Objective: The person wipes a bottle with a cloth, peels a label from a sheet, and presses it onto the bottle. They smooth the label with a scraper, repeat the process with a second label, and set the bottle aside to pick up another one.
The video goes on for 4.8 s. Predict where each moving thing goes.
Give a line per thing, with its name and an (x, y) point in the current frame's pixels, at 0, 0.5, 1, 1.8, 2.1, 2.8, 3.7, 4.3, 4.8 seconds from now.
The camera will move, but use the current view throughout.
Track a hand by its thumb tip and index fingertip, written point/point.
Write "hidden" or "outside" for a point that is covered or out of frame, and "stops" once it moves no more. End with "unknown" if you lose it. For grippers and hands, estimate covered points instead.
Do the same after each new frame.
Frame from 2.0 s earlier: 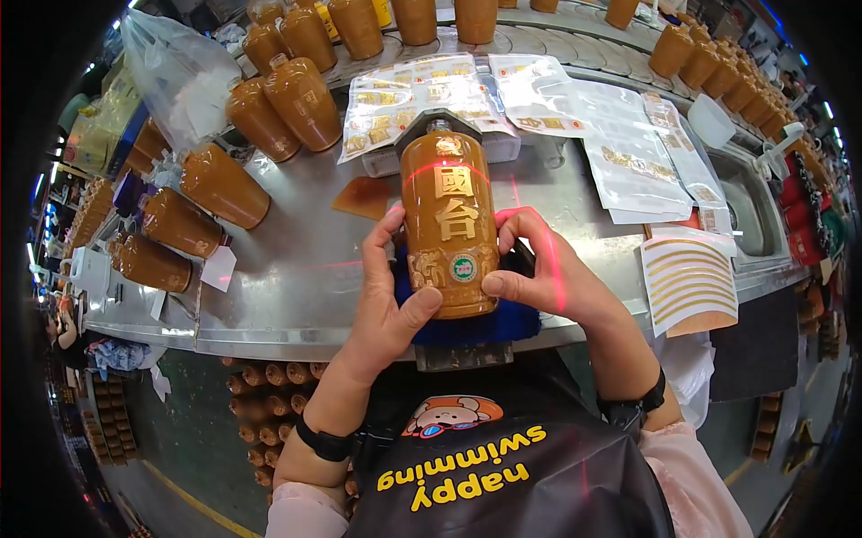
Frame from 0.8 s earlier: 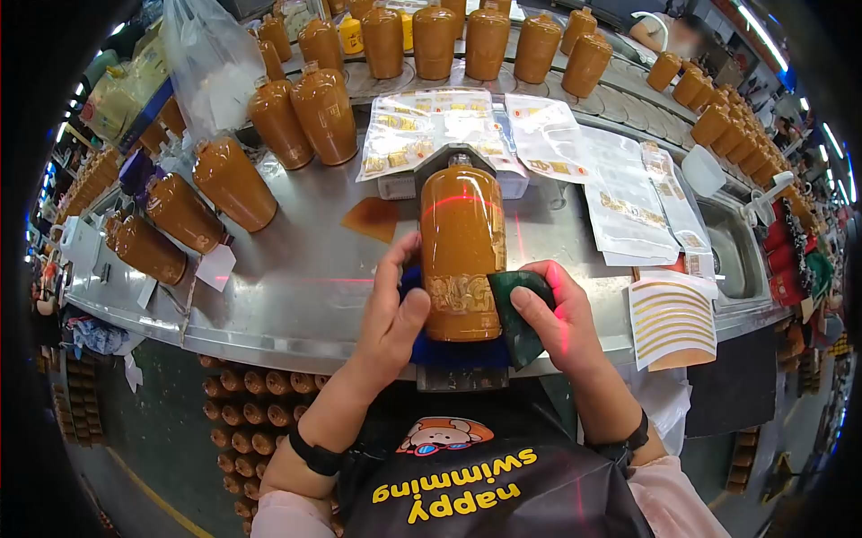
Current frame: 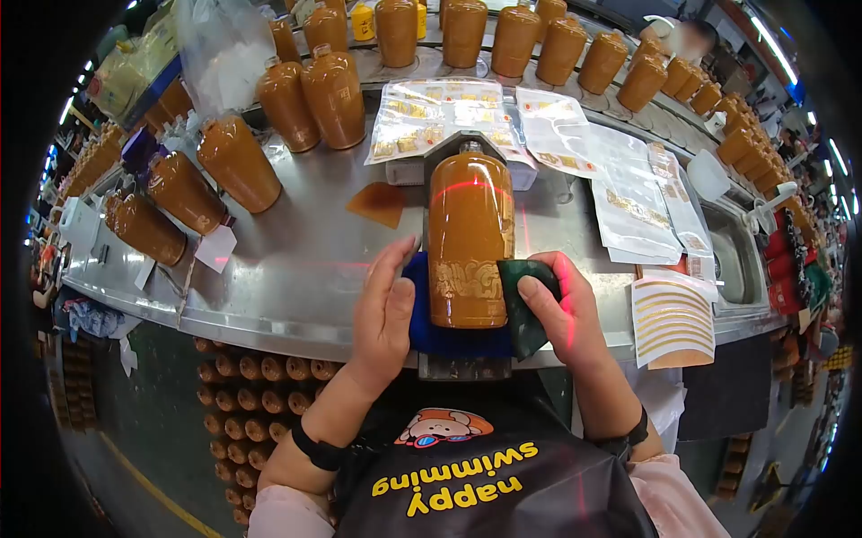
dark green scraper: (524, 303) (523, 302) (524, 303) (533, 243) (550, 256) (552, 247) (563, 237) (530, 293) (543, 262)
left hand: (411, 283)/(409, 241) (447, 256)/(426, 216) (458, 331)/(444, 269) (481, 330)/(431, 239) (480, 331)/(429, 242) (480, 274)/(477, 253) (473, 336)/(493, 300) (478, 323)/(437, 243) (486, 322)/(500, 262)
right hand: (521, 281)/(521, 273) (521, 282)/(521, 274) (519, 283)/(520, 274) (532, 273)/(499, 235) (536, 256)/(529, 224) (540, 240)/(520, 216) (552, 268)/(544, 252) (533, 275)/(536, 256) (529, 278)/(544, 256)

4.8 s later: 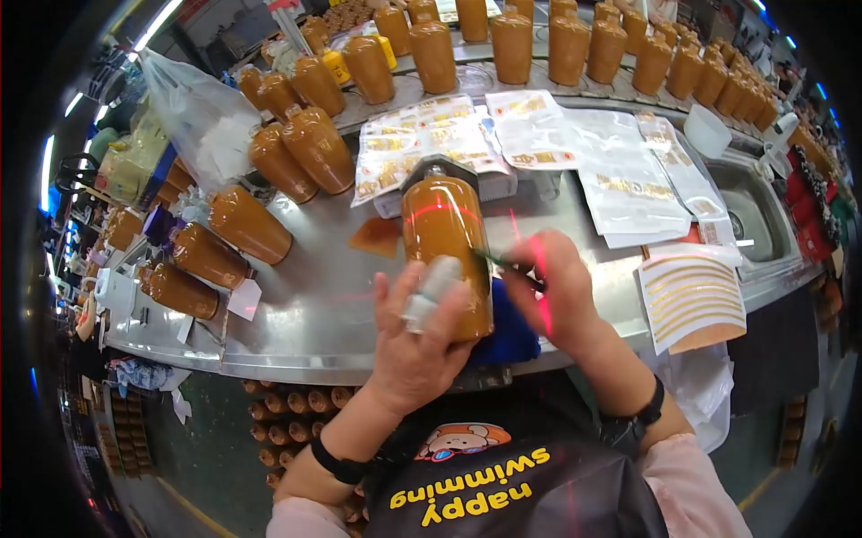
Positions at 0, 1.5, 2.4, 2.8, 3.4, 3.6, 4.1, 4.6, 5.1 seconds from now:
brown ceramic bottle with gold lettering: (444, 250) (436, 257) (434, 255) (439, 260) (439, 259) (442, 259) (454, 263) stops
dark green scraper: (512, 268) (464, 301) (444, 331) (495, 307) (493, 315) (477, 316) (588, 326) (665, 330) (712, 332)
left hand: (469, 333)/(459, 277) (464, 343)/(396, 260) (464, 334)/(398, 259) (458, 342)/(403, 271) (429, 309)/(398, 256) (427, 306)/(402, 256) (411, 326)/(406, 270) (451, 335)/(402, 278) (446, 334)/(400, 284)
right hand: (501, 286)/(510, 262) (458, 297)/(457, 280) (453, 329)/(438, 313) (492, 285)/(500, 278) (491, 296)/(499, 291) (472, 301)/(485, 291) (707, 324)/(700, 303) (690, 340)/(692, 327) (686, 347)/(689, 337)

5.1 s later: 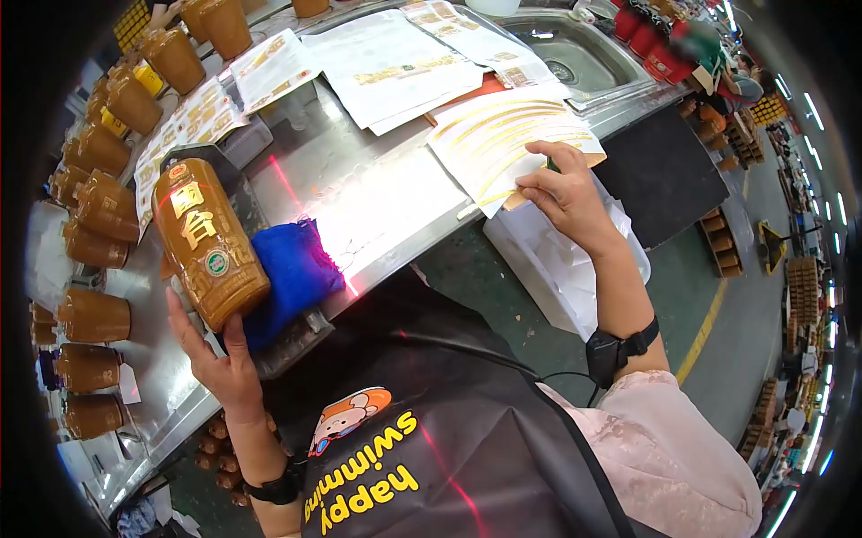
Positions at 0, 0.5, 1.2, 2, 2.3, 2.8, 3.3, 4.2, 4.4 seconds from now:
brown ceramic bottle with gold lettering: (209, 243) (207, 237) (175, 255) stops
dark green scraper: (552, 165) hidden hidden (197, 229) (145, 203) (218, 241) (266, 263) (285, 253) (290, 251)
thin gold label strip: (493, 198) (498, 191) (221, 319) (195, 324) (171, 312) (225, 306) (226, 309) (241, 295) (244, 293)
left hand: (233, 313)/(172, 290) (230, 309)/(173, 279) (201, 335)/(205, 335) (171, 362)/(173, 345) (167, 349)/(180, 332) (208, 332)/(210, 330) (207, 336)/(211, 335) (215, 310)/(178, 281) (217, 306)/(177, 279)
right hand: (528, 195)/(525, 183) (520, 183)/(526, 180) (237, 285)/(239, 269) (217, 311)/(213, 291) (178, 300)/(168, 278) (246, 280)/(254, 272) (245, 290)/(258, 276) (260, 278)/(275, 263) (265, 274)/(278, 261)

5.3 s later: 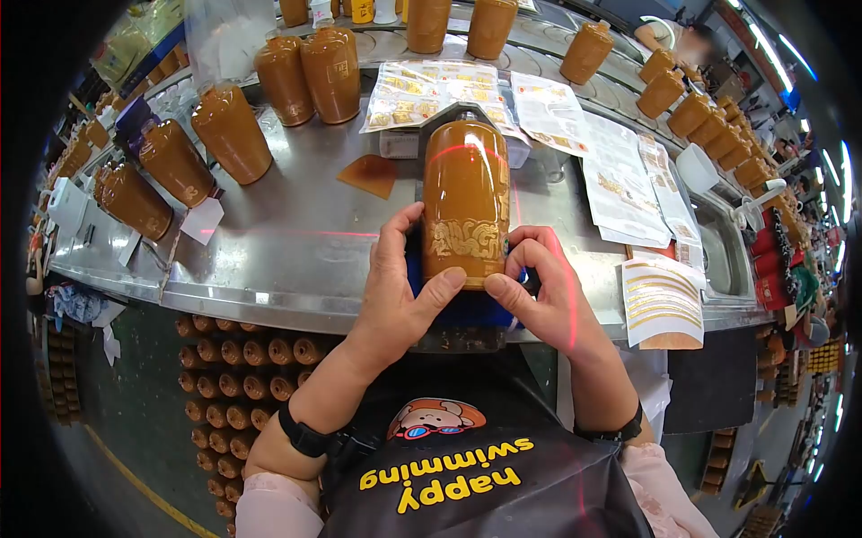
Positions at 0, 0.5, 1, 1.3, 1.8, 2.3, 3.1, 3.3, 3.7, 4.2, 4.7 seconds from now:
dark green scraper: (531, 281) (529, 281) (527, 280) (534, 284) (560, 288) (562, 287) (566, 286) stops
thin gold label strip: (474, 282) (467, 283) (468, 282) (479, 283) (510, 286) (511, 286) (510, 285) (503, 284) stops
left hand: (461, 275)/(417, 208) (443, 266)/(418, 209) (432, 314)/(440, 300) (437, 315)/(447, 308) (461, 322)/(475, 321) (458, 315)/(478, 318) (458, 309)/(473, 316) (451, 316)/(466, 315) (443, 313)/(455, 317) (444, 314)/(462, 310) (444, 312)/(461, 310)
right hand: (486, 287)/(514, 278) (486, 286)/(513, 279) (484, 285)/(515, 277) (496, 301)/(516, 283) (531, 313)/(539, 299) (531, 306)/(544, 298) (535, 299)/(546, 297) (538, 297)/(550, 296) (537, 294)/(550, 297) (538, 294)/(541, 292) (533, 291)/(548, 293)

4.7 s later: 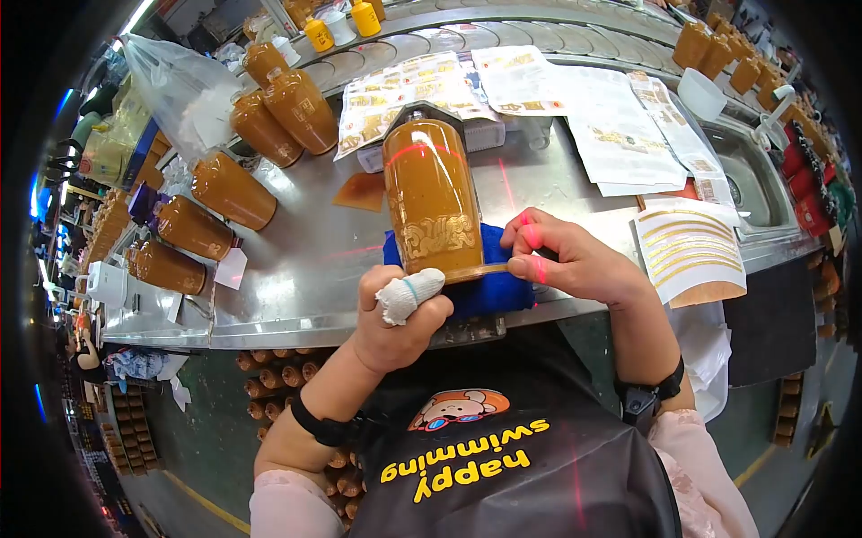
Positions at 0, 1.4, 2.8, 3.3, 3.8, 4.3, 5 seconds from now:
dark green scraper: (545, 253) (539, 254) (525, 257) (533, 266) (513, 271) stops
thin gold label strip: (475, 270) (476, 272) (472, 273) (455, 278) (467, 275) (470, 274) (457, 276)
left hand: (434, 308)/(444, 305) (439, 311)/(452, 307) (436, 308)/(448, 308) (451, 283)/(440, 250) (455, 268)/(425, 234) (454, 268)/(426, 231) (460, 306)/(481, 294)
right hand: (509, 272)/(532, 270) (502, 274)/(515, 265) (494, 272)/(508, 259) (497, 281)/(510, 268) (479, 288)/(496, 269) unknown

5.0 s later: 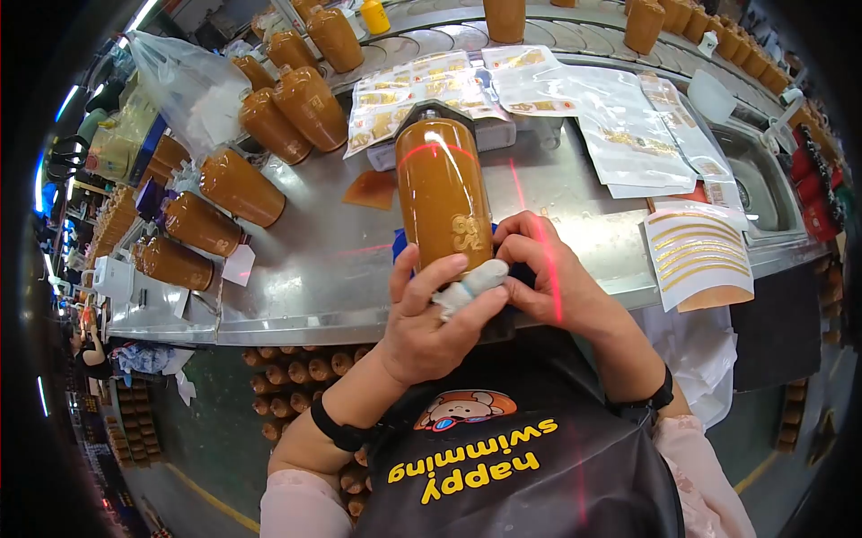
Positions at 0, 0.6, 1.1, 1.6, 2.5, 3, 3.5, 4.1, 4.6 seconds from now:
dark green scraper: (521, 274) (504, 268) (532, 274) (527, 282) (489, 287) (535, 275) (532, 270) stops
left hand: (470, 306)/(491, 295) (440, 295)/(429, 260) (451, 294)/(437, 252) (454, 290)/(461, 269) (453, 297)/(437, 252) (444, 285)/(406, 234) (446, 284)/(402, 224) (444, 278)/(406, 205) (436, 279)/(455, 266)
right hand: (495, 287)/(504, 267) (500, 243)/(500, 223) (522, 258)/(521, 243) (517, 270)/(514, 251) (483, 289)/(482, 262) (525, 259)/(520, 236) stops

